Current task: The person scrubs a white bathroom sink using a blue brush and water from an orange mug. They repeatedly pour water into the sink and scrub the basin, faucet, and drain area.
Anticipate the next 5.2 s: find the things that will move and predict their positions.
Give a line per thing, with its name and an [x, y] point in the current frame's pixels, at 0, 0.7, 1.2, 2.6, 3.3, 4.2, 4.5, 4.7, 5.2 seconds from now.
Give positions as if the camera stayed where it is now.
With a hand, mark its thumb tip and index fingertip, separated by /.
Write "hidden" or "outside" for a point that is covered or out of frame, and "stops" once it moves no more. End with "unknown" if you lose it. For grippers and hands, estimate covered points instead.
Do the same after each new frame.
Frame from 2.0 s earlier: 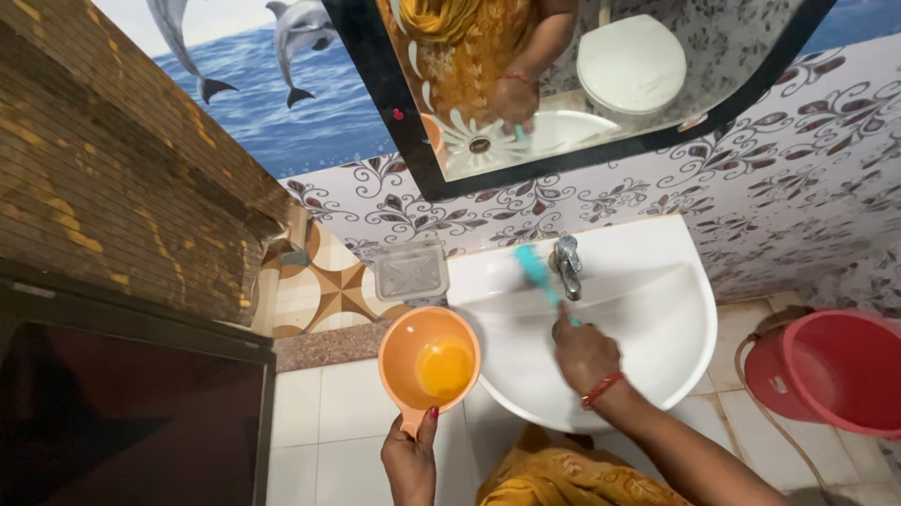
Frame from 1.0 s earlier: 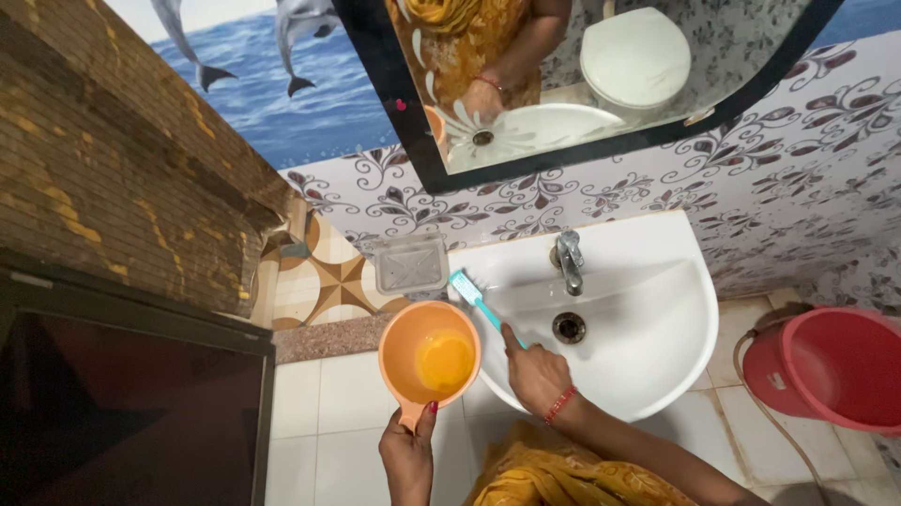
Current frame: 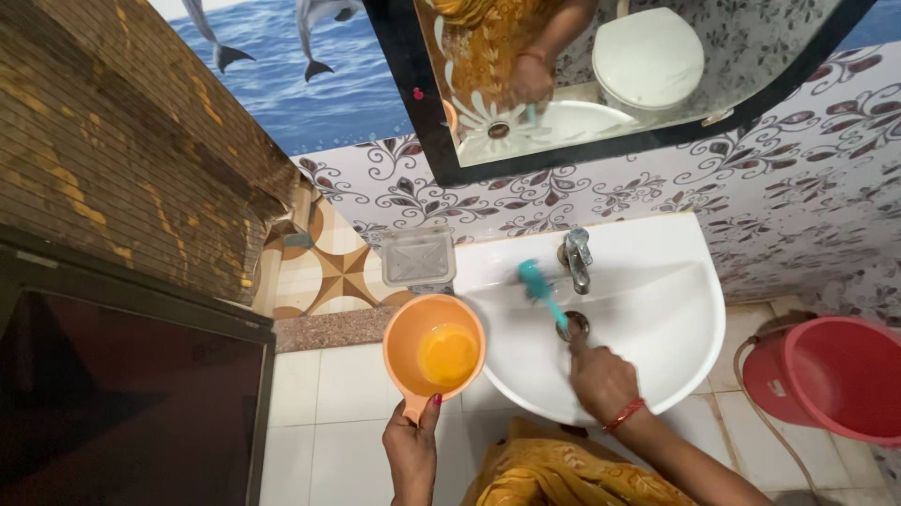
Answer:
orange plastic mug: [434, 349] [432, 350] [430, 349] [433, 381] [460, 348] [462, 350] [459, 347] stops
turquoise scrub brush: [553, 306] [488, 306] [539, 317] [609, 278] [567, 292] [561, 289] [506, 293] [546, 309] [548, 306]
left hand: [435, 399]/[425, 404] [434, 399]/[428, 398] [432, 400]/[427, 399] [425, 433]/[422, 426] [450, 397]/[450, 391] [457, 398]/[455, 398] [453, 398]/[453, 396] [450, 397]/[449, 395] [446, 398]/[446, 398]
right hand: [569, 350]/[568, 322] [506, 340]/[503, 314] [572, 358]/[559, 330] [659, 292]/[629, 274] [609, 321]/[592, 296] [579, 329]/[578, 299] [529, 333]/[526, 305] [566, 351]/[563, 319] [570, 348]/[567, 319]

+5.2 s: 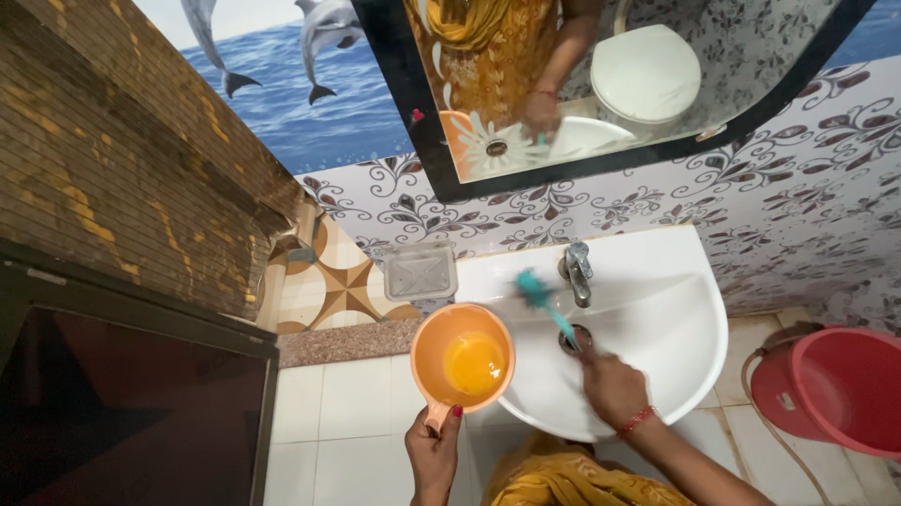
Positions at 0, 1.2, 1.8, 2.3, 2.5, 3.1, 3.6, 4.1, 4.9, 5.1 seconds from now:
orange plastic mug: [463, 358] [453, 358] [451, 357] stops
turquoise scrub brush: [556, 316] [619, 304] [663, 287] [638, 307] [621, 295] [677, 296] [693, 300] [699, 299] [643, 288] [706, 270]
left hand: [456, 409]/[455, 409] [450, 409]/[449, 407] [449, 408]/[449, 411] [449, 409]/[447, 405] [448, 412]/[445, 406] [443, 409]/[439, 402] stops
right hand: [579, 358]/[575, 329] [672, 329]/[645, 306] [720, 307]/[691, 284] [664, 351]/[658, 323] [638, 332]/[637, 307] [682, 345]/[690, 317] [694, 347]/[702, 320] [697, 346]/[707, 320] [651, 324]/[657, 298] [699, 310]/[712, 285]

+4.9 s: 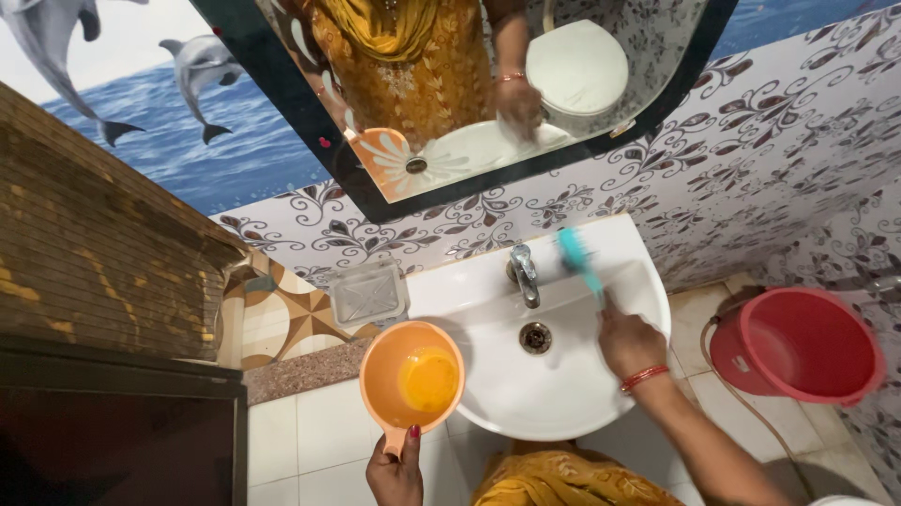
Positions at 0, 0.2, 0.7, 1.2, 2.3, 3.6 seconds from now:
turquoise scrub brush: [591, 281] [647, 256] [649, 255] [646, 256] [647, 284] [564, 299]
right hand: [602, 314]/[606, 288] [645, 294]/[654, 269] [654, 286]/[659, 266] [646, 290]/[652, 269] [653, 322]/[657, 299] [597, 294]/[583, 291]

